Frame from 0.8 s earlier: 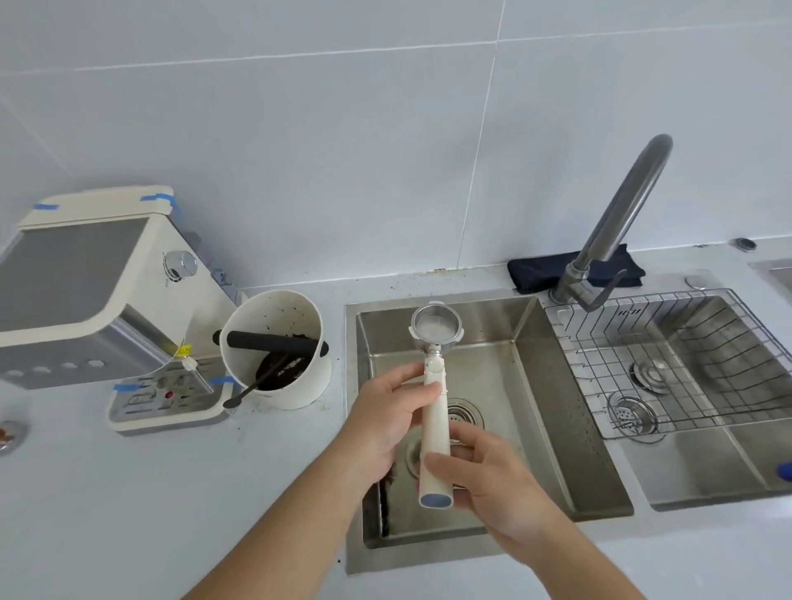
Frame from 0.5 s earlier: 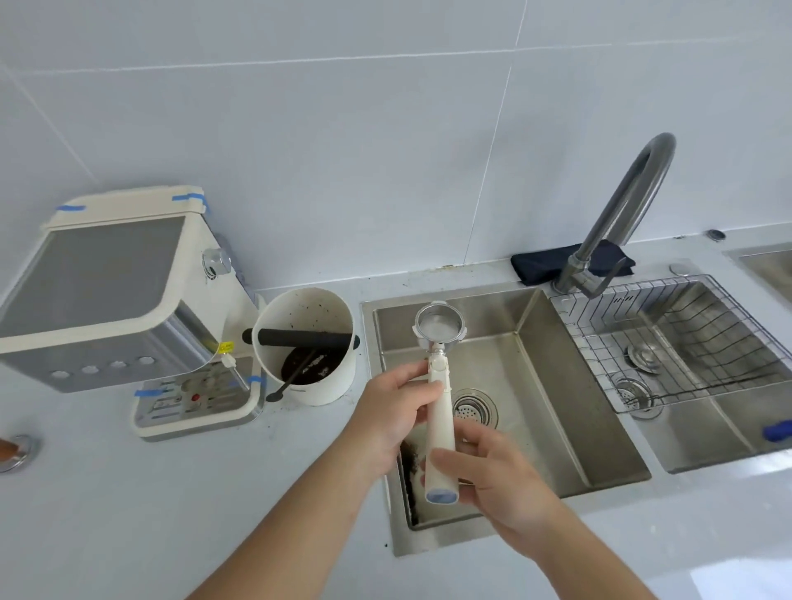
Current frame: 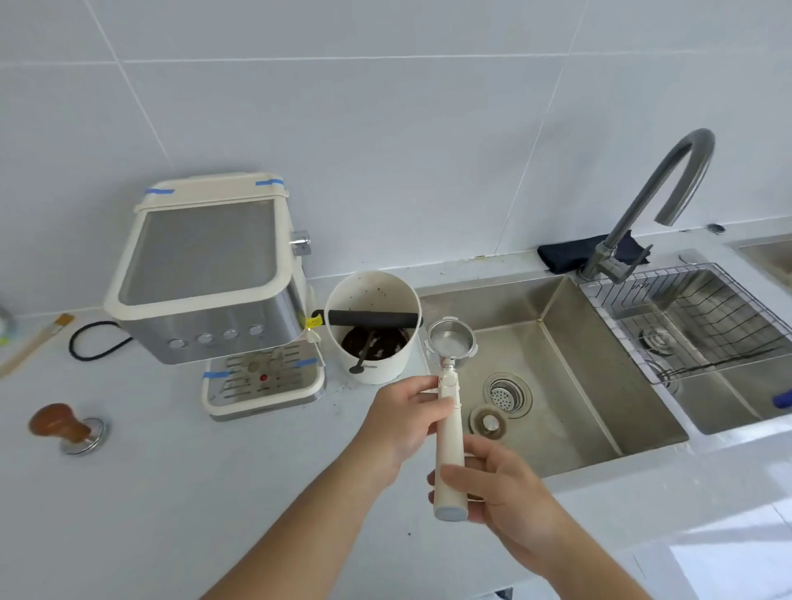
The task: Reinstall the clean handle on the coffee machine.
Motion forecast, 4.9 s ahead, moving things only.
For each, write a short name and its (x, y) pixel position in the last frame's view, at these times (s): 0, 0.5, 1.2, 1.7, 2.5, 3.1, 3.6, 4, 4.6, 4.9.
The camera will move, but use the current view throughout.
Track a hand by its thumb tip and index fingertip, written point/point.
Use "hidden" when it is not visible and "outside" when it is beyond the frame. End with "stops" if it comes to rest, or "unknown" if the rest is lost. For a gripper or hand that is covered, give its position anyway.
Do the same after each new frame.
portafilter with cream handle: (450, 413) (343, 466) (248, 468) (237, 460) (235, 411) (220, 394) (200, 385) (188, 384) (181, 379) (178, 380)
left hand: (450, 403)/(455, 382) (345, 454)/(347, 428) (243, 454)/(246, 431) (158, 354)/(167, 342) (215, 274)/(227, 249) (214, 269)/(229, 249) (213, 268)/(229, 249) stops
right hand: (442, 481)/(429, 456) (324, 551)/(326, 513) (233, 545)/(243, 518) (224, 523)/(229, 508) (219, 465)/(220, 439) (188, 439)/(202, 411) (151, 423)/(179, 397) (137, 414)/(169, 391) (131, 399)/(166, 378) (123, 398)/(163, 380)

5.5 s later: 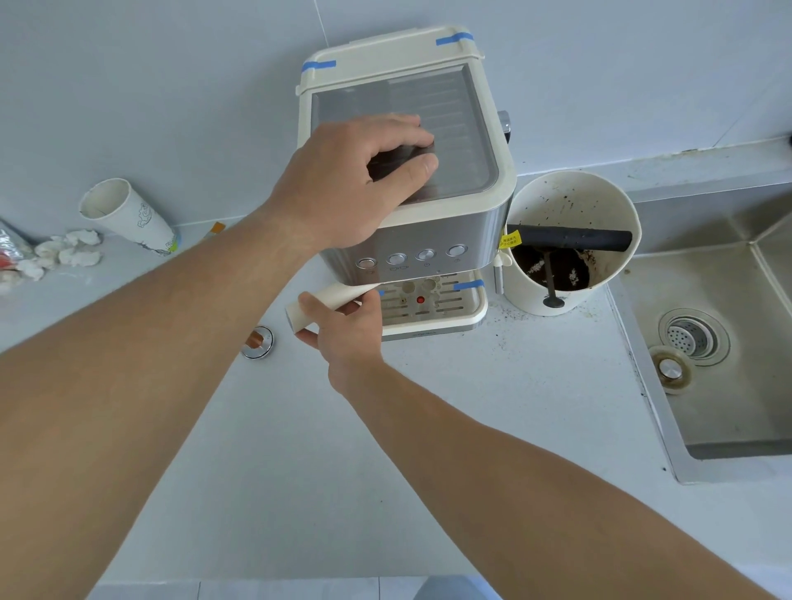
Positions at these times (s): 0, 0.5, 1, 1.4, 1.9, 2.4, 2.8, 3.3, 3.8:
portafilter with cream handle: (344, 292) (336, 287) (347, 299) (344, 298) (349, 303) (387, 313) (407, 315) stops
left hand: (427, 149)/(433, 133) (427, 150)/(433, 135) (425, 149)/(432, 133) (425, 152)/(431, 135) (424, 151)/(431, 135) (429, 165)/(432, 137) (429, 174)/(434, 136) (422, 177)/(430, 137) (420, 179)/(428, 139)
right hand: (299, 298)/(331, 291) (300, 290)/(332, 275) (304, 319)/(330, 302) (300, 316)/(330, 299) (305, 326)/(333, 304) (348, 343)/(364, 320) (380, 366)/(387, 329) (385, 369)/(383, 323) (384, 368)/(381, 325)

